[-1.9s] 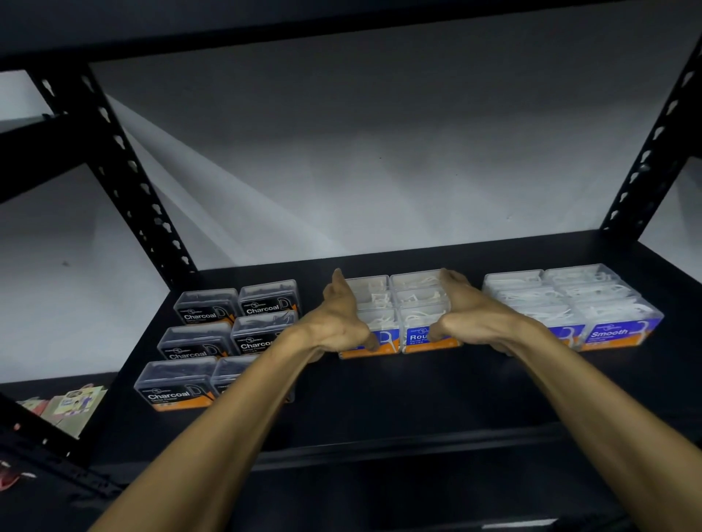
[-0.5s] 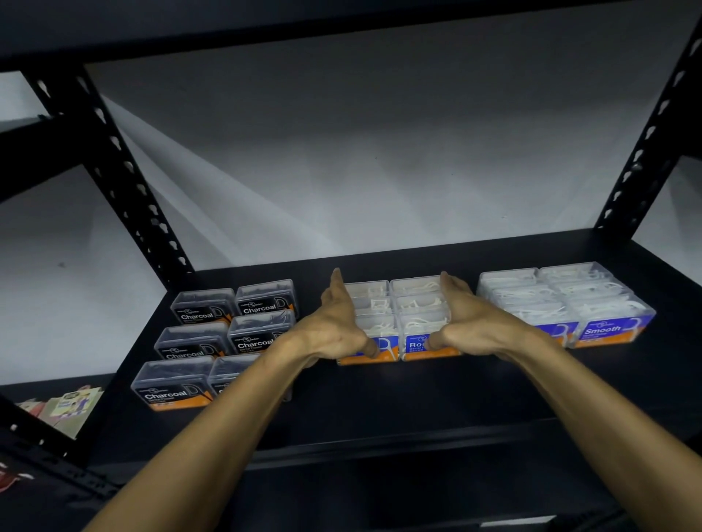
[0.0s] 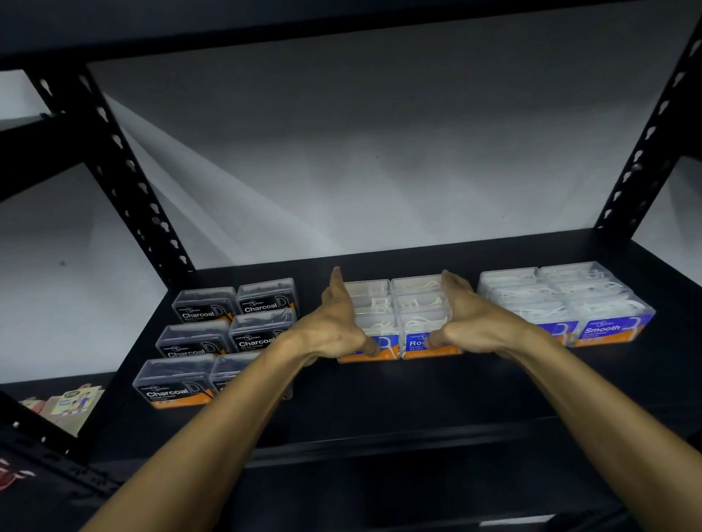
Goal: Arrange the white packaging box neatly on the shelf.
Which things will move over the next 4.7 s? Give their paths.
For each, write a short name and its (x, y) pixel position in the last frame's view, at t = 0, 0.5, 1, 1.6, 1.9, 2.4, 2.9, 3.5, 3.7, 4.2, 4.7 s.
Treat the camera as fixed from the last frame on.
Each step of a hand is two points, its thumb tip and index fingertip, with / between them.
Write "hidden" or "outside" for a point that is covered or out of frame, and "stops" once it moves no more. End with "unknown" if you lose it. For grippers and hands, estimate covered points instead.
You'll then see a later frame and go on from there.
black Charcoal floss pick box: (205, 304) (205, 304) (205, 304) (188, 306) (178, 307) (147, 304) stops
black Charcoal floss pick box: (268, 297) (268, 297) (268, 297) (254, 298) (247, 299) (227, 296) stops
left hand: (378, 351)/(336, 265) (386, 294)/(328, 231) (232, 260)/(219, 247) (199, 299)/(213, 280) (207, 297)/(218, 281) (207, 299)/(217, 269) (191, 343)/(201, 314) (195, 328)/(206, 298) (198, 326)/(206, 295) stops
right hand: (425, 341)/(442, 268) (413, 330)/(429, 241) (325, 286)/(313, 259) (261, 298)/(261, 271) (264, 299)/(267, 275) (261, 299)/(264, 268) (246, 330)/(251, 301) (258, 331)/(255, 299) (258, 329)/(259, 298) (263, 327)/(267, 298) (264, 327)/(267, 297)

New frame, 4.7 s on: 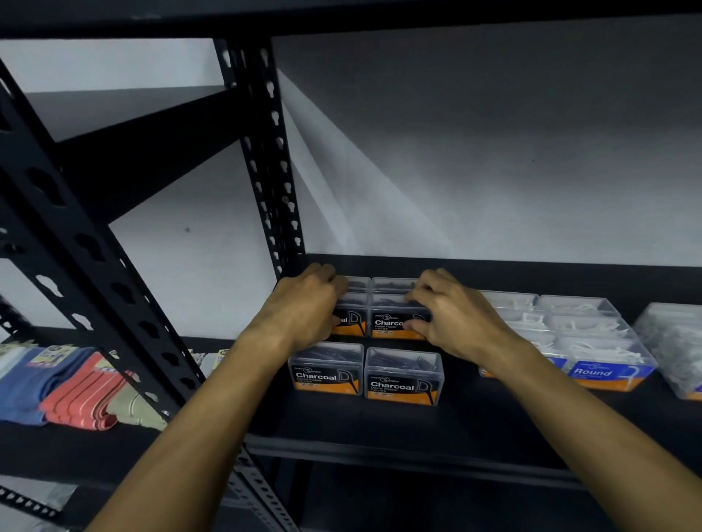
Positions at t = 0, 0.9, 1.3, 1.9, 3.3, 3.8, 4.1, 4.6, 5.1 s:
black Charcoal floss pick box: (327, 367) (327, 367) (327, 367) (332, 365) (338, 333) stops
black Charcoal floss pick box: (404, 375) (404, 375) (404, 375) (399, 374) (400, 336) stops
left hand: (340, 312)/(345, 282) (342, 311)/(346, 279) (341, 306)/(346, 275) (336, 389)/(338, 334) (333, 364)/(330, 324) (332, 360)/(330, 321) (346, 358)/(327, 281) (337, 348)/(318, 264) (336, 345)/(316, 267)
right hand: (404, 325)/(406, 294) (406, 330)/(406, 296) (404, 313)/(406, 288) (405, 403)/(406, 350) (407, 359)/(409, 318) (407, 360)/(410, 318) (398, 360)/(410, 300) (407, 344)/(420, 279) (400, 343)/(403, 286)

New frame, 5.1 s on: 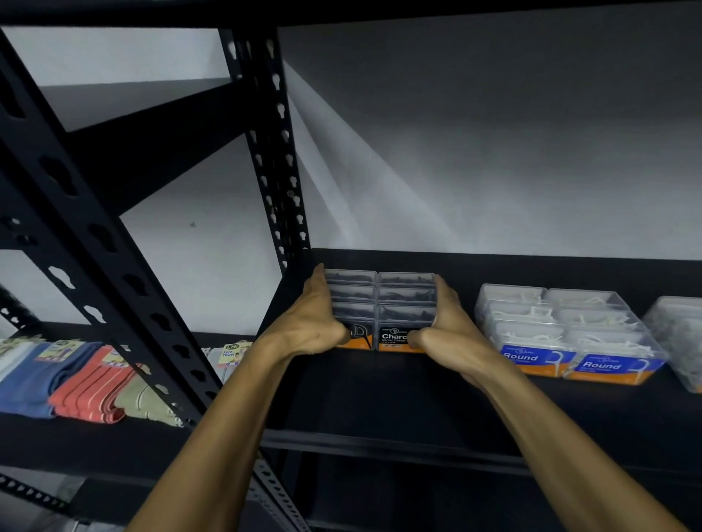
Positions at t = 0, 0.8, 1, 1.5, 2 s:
left hand: (343, 339)/(322, 261) (343, 351)/(325, 268) (344, 349)/(321, 267) (345, 351)/(321, 261) (344, 321)/(337, 255)
right hand: (408, 336)/(411, 280) (408, 350)/(414, 289) (409, 350)/(413, 290) (407, 355)/(430, 274) (412, 351)/(445, 261)

